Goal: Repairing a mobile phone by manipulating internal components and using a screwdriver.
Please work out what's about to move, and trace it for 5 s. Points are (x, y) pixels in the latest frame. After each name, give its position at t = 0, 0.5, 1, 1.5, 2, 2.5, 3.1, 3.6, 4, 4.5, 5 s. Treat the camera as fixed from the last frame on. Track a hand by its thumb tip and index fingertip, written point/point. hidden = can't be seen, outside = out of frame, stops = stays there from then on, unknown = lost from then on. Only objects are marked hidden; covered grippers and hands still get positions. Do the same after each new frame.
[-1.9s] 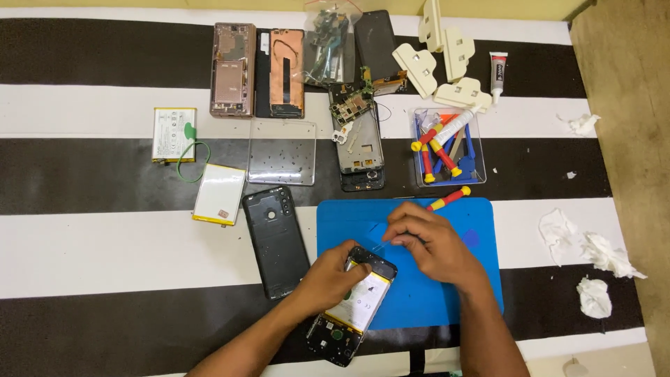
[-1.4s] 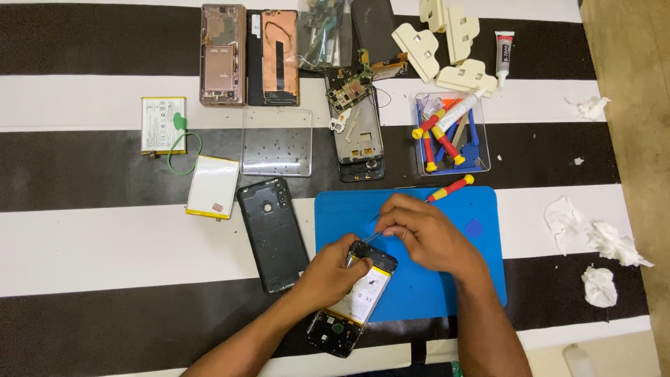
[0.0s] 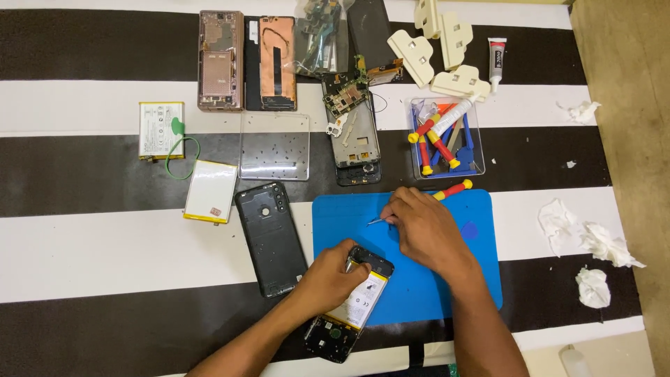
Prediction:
metal tweezers: (385, 218) (383, 231) (374, 240) (372, 240) (371, 240) (369, 243) (367, 244) (393, 227) (389, 225) (403, 226) (403, 226)
red and yellow screwdriver: (449, 192) (449, 192) (449, 192) (449, 192) (449, 192) (449, 192) (449, 192) (449, 192) (449, 192) (441, 197) (436, 197)
small black phone speaker cover: (372, 261) (370, 255) (368, 249) (368, 249) (368, 249) (362, 248) (361, 248) (368, 250) (371, 257) (372, 252) (372, 250)
left hand: (372, 265)/(365, 267) (368, 258)/(363, 258) (366, 253)/(363, 248) (366, 253)/(363, 248) (366, 253)/(361, 248) (363, 255)/(360, 252) (355, 245)/(360, 256) (353, 246)/(357, 256) (353, 250)/(367, 252) (357, 252)/(366, 253) (351, 253)/(370, 249)
right hand: (393, 216)/(385, 219) (392, 224)/(383, 226) (389, 228)/(376, 232) (386, 229)/(371, 231) (384, 235)/(370, 233) (382, 248)/(373, 242) (387, 258)/(374, 246) (408, 224)/(393, 226) (388, 230)/(383, 222) (438, 180)/(475, 178) (427, 207)/(439, 176)

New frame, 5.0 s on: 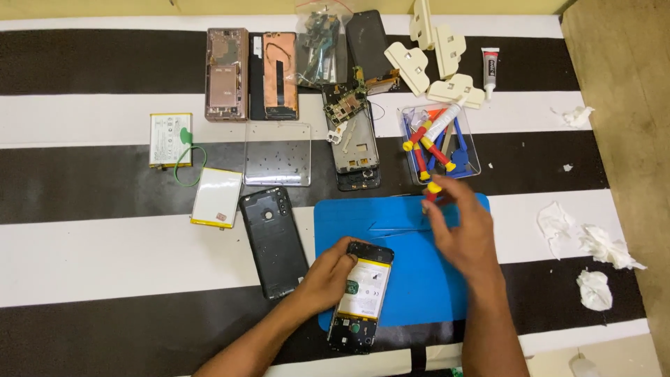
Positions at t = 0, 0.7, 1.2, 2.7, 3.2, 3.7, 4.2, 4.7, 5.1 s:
red and yellow screwdriver: (430, 197) (399, 243) (393, 245) (389, 261) (391, 253) (382, 254) (392, 255) (389, 247) (381, 264)
small black phone speaker cover: (373, 252) (372, 252) (371, 252) (361, 251) stops
left hand: (352, 255)/(371, 251) (357, 255)/(365, 261) (357, 254)/(364, 259) (350, 252)/(357, 260) stops
right hand: (425, 209)/(434, 178) (401, 251)/(432, 235) (394, 253)/(418, 231) (377, 269)/(394, 268) (386, 265)/(404, 253) (374, 266)/(384, 263) (388, 260)/(395, 253) (384, 252)/(401, 248) (385, 262)/(396, 282)

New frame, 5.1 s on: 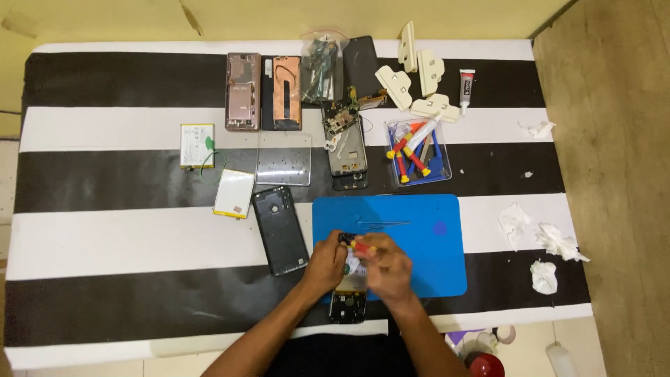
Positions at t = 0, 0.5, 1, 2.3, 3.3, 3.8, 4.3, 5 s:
opened phone with exposed battery: (351, 280) (351, 280) (351, 280) (352, 280) (289, 297) (319, 293) (328, 296) (329, 296)
red and yellow screwdriver: (361, 247) (360, 243) (363, 241) (279, 214) (338, 211) (386, 237) (386, 240) (397, 241)
small black phone speaker cover: (348, 239) (348, 240) (350, 241) (355, 244) (284, 254) (326, 252) (338, 257) (340, 257)
left hand: (340, 240)/(348, 245) (340, 239)/(348, 245) (340, 241)/(346, 246) (339, 246)/(347, 245) (260, 259)/(262, 252) (305, 256)/(321, 253) (323, 265)/(338, 251) (328, 259)/(340, 249)
right hand: (365, 246)/(372, 261) (364, 241)/(363, 247) (369, 240)/(368, 243) (353, 204)/(356, 201) (334, 222)/(334, 200) (386, 236)/(398, 211) (388, 237)/(400, 213) (392, 246)/(391, 232)

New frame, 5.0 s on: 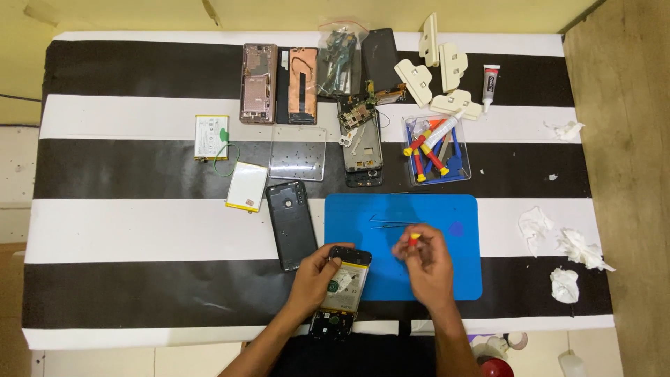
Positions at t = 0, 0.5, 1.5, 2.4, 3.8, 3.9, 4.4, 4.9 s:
red and yellow screwdriver: (412, 242) (376, 249) hidden hidden (396, 261) (394, 262) (386, 265) (380, 256)
left hand: (340, 257)/(352, 247) (339, 262)/(360, 249) (345, 271)/(364, 252) (343, 270)/(364, 253) (341, 253)/(355, 247) (341, 255)/(355, 248) (337, 257)/(356, 251) (336, 260)/(357, 249)
right hand: (407, 247)/(407, 232) (356, 267)/(353, 249) (357, 272)/(359, 256) (355, 269)/(354, 254) (377, 261)/(372, 245) (374, 261)/(371, 243) (369, 266)/(367, 255) (365, 258)/(367, 255)

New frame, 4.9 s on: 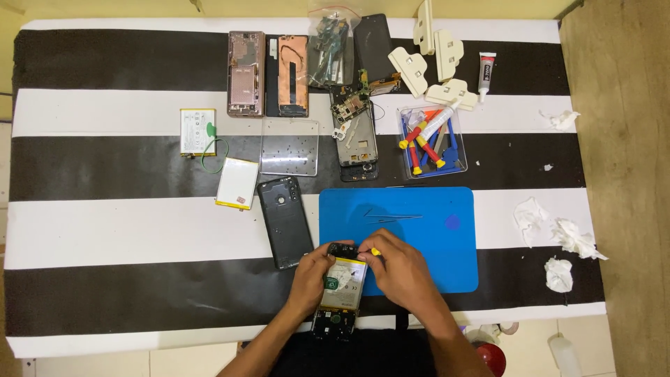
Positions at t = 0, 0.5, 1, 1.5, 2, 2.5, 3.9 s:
opened phone with exposed battery: (340, 292) (337, 286) (338, 290) (343, 298) (341, 305) (339, 307) (337, 310)
red and yellow screwdriver: (377, 252) (396, 250) (415, 249) (407, 248) (404, 248) (406, 250) (394, 261)
small black phone speaker cover: (347, 250) (375, 234) (387, 232) (382, 237) (375, 243) (375, 251) (367, 267)
left hand: (331, 257)/(353, 245) (325, 253)/(343, 241) (332, 253)/(352, 242) (341, 256)/(366, 248) (348, 262)/(368, 265) (350, 263)/(360, 276) (346, 265)/(345, 277)
right hand: (362, 255)/(363, 251) (387, 243)/(386, 236) (395, 244)/(396, 237) (387, 250)/(387, 244) (383, 253)/(370, 218) (382, 262)/(371, 240) (375, 272)/(353, 255)

